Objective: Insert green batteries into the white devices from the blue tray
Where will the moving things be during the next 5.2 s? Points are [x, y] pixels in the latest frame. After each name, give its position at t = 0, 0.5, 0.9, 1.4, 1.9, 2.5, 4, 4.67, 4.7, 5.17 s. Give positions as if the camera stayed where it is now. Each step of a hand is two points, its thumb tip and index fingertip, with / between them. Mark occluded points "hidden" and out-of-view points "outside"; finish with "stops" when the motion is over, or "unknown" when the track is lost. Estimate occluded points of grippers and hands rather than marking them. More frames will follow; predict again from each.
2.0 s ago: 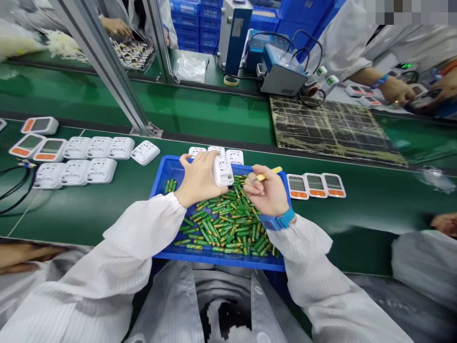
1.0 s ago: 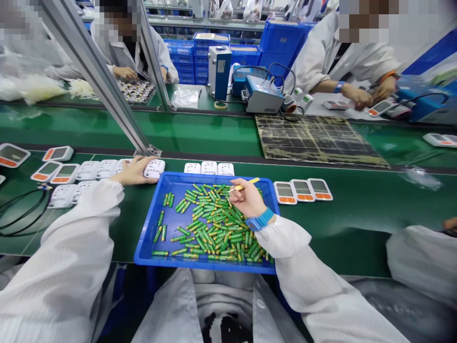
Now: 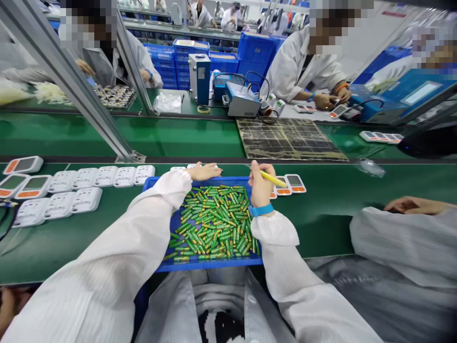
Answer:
yellow-handled pry tool: [271, 177] [263, 194] [278, 171] [216, 174] [215, 176] [227, 168] [235, 172] [225, 176] [225, 176] [217, 179]
white device with screen: [178, 170] [157, 168] stops
white device with screen: [193, 167] [173, 166] [174, 170] stops
white device with screen: [211, 167] [192, 168] stops
white device with screen: [281, 186] [280, 183] [263, 171] [189, 172] [189, 176] [202, 188] [196, 186] [199, 187] [200, 188] [202, 198]
left hand: [221, 174]/[226, 175] [195, 171]/[200, 175] [205, 177]/[202, 160] [200, 181]/[195, 164] [204, 186]/[191, 173] [206, 204]/[201, 177] [200, 201]/[191, 177] [204, 201]/[195, 178] [204, 201]/[196, 178] [201, 207]/[205, 191]
right hand: [254, 161]/[258, 170] [260, 196]/[260, 191] [257, 174]/[273, 168] [194, 165]/[209, 171] [198, 167]/[205, 176] [210, 161]/[220, 175] [215, 170]/[227, 182] [213, 173]/[224, 183] [213, 173]/[224, 183] [205, 175]/[218, 186]

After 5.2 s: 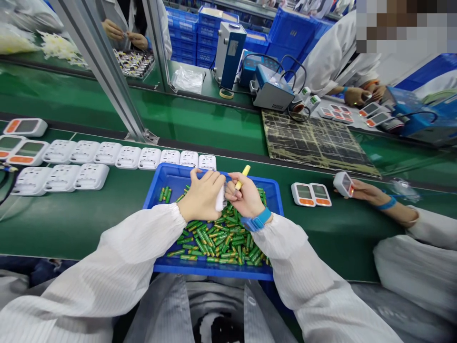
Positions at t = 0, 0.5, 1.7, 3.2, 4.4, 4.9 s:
yellow-handled pry tool: [242, 177] [247, 178] [314, 187] [266, 181] [264, 196] [255, 210]
white device with screen: [220, 195] [179, 154] [119, 178] stops
white device with screen: [303, 194] [303, 194] [308, 191] [223, 190] [221, 194] [220, 194]
left hand: [216, 205]/[223, 188] [188, 171]/[172, 139] unknown
right hand: [228, 170]/[241, 185] [233, 170]/[246, 181] [305, 175]/[305, 178] [253, 164]/[240, 172] [229, 186]/[237, 207] [222, 197]/[236, 213]

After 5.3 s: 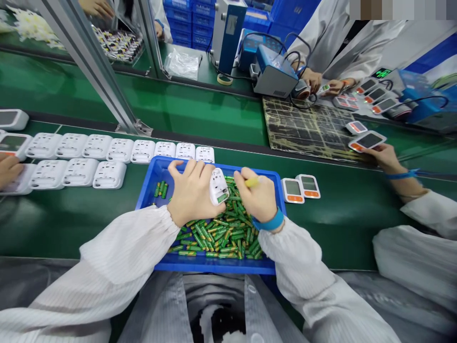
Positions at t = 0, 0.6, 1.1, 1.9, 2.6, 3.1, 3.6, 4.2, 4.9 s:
yellow-handled pry tool: [251, 182] [277, 186] [257, 180] [263, 175] [280, 190] [298, 197] [330, 165] [284, 178] [280, 203]
white device with screen: [219, 187] [218, 185] [221, 186] [130, 178] stops
white device with screen: [293, 191] [293, 191] [293, 191] [293, 191] [293, 191] [287, 189] [294, 165] [224, 178] [227, 185]
left hand: [221, 197]/[215, 173] [225, 198]/[215, 171] [222, 196]/[219, 172] [136, 189]/[130, 164] [130, 175]/[128, 164] [218, 176]/[231, 176] [233, 196]/[238, 179] [231, 196]/[218, 159] [230, 202]/[230, 169]
right hand: [235, 175]/[245, 189] [241, 174]/[251, 198] [240, 169]/[250, 190] [244, 167]/[252, 183] [257, 174]/[259, 174] [282, 191]/[290, 190] [294, 167]/[320, 161] [266, 156]/[255, 167] [236, 187]/[244, 204]

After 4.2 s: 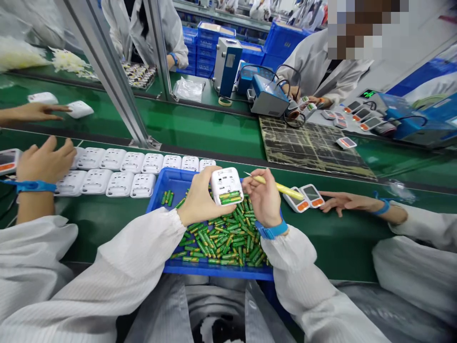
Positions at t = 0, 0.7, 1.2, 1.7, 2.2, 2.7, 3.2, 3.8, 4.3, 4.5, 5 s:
yellow-handled pry tool: [278, 187] [274, 207] [247, 200] [274, 197] [272, 193] [263, 189] [269, 195] [260, 193] [228, 167] [228, 168] [210, 165]
white device with screen: [227, 187] [229, 193] [226, 197] [221, 187] [220, 188] [223, 190] [218, 186] [226, 190] [207, 166] stops
left hand: [233, 203]/[222, 171] [233, 208]/[232, 179] [224, 208]/[226, 186] [224, 202]/[219, 175] [225, 204]/[219, 176] [233, 207]/[220, 178] [222, 197]/[216, 172] [235, 211]/[223, 169] [215, 188]/[219, 171] [183, 181]/[185, 167] [175, 188]/[179, 174]
right hand: [261, 168]/[254, 178] [237, 194]/[244, 209] [233, 194]/[243, 205] [242, 186]/[252, 202] [240, 185]/[251, 199] [244, 181]/[254, 192] [248, 180]/[249, 188] [231, 188]/[231, 190] [225, 166]/[235, 167] [221, 170]/[229, 167] [207, 167]/[213, 164]

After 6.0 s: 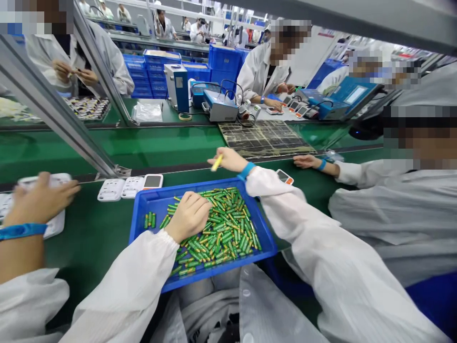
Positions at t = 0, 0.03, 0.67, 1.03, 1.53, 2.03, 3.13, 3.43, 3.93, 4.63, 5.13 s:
yellow-handled pry tool: [217, 162] [225, 167] [266, 211] [274, 205] [232, 174] [223, 181] [225, 187] [225, 190] [221, 189] [230, 185] [218, 184]
white device with screen: hidden hidden [256, 195] [262, 201] [195, 187] [191, 190] [195, 199] [195, 201] [194, 204] [189, 197] [193, 198]
left hand: [206, 208]/[213, 210] [206, 208]/[213, 210] [206, 208]/[209, 211] [204, 207]/[208, 211] [217, 213]/[183, 173] [211, 207]/[186, 179] [204, 212]/[192, 188] [204, 213]/[192, 190] [201, 213]/[189, 194] [197, 210]/[185, 186] [202, 211]/[191, 188]
right hand: [209, 164]/[217, 162] [216, 167]/[224, 165] [258, 206]/[257, 206] [263, 199]/[280, 200] [206, 170]/[197, 170] [196, 177]/[187, 181] [199, 186]/[213, 198] [199, 189]/[212, 203] [207, 187]/[218, 199] [207, 182]/[219, 196] [203, 181]/[215, 193]

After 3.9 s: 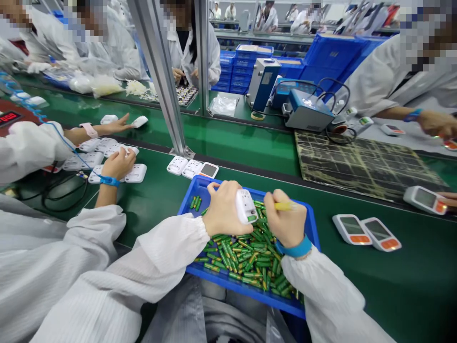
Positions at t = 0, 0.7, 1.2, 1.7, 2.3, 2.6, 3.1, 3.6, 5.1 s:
yellow-handled pry tool: [283, 206] [299, 207] [283, 199] [282, 200] [284, 196] [330, 200] [330, 241] hidden [304, 217]
white device with screen: [246, 207] [242, 198] [245, 200] [241, 185] [234, 175] [225, 172] [218, 171] [211, 170] [211, 170]
white device with screen: [352, 230] [352, 230] [352, 230] [352, 230] [352, 230] [352, 230] [328, 233] hidden [250, 201]
left hand: [247, 219]/[242, 195] [244, 213]/[241, 185] [248, 217]/[246, 189] [244, 198]/[238, 172] [232, 184]/[237, 167] [218, 179]/[226, 166] [216, 169]/[222, 160] [256, 207]/[265, 184] [256, 220]/[254, 187]
right hand: [266, 196]/[275, 215] [270, 191]/[277, 212] [266, 189]/[274, 206] [266, 189]/[278, 203] [267, 185]/[278, 199] [315, 179]/[306, 185] [317, 232]/[326, 236] unknown

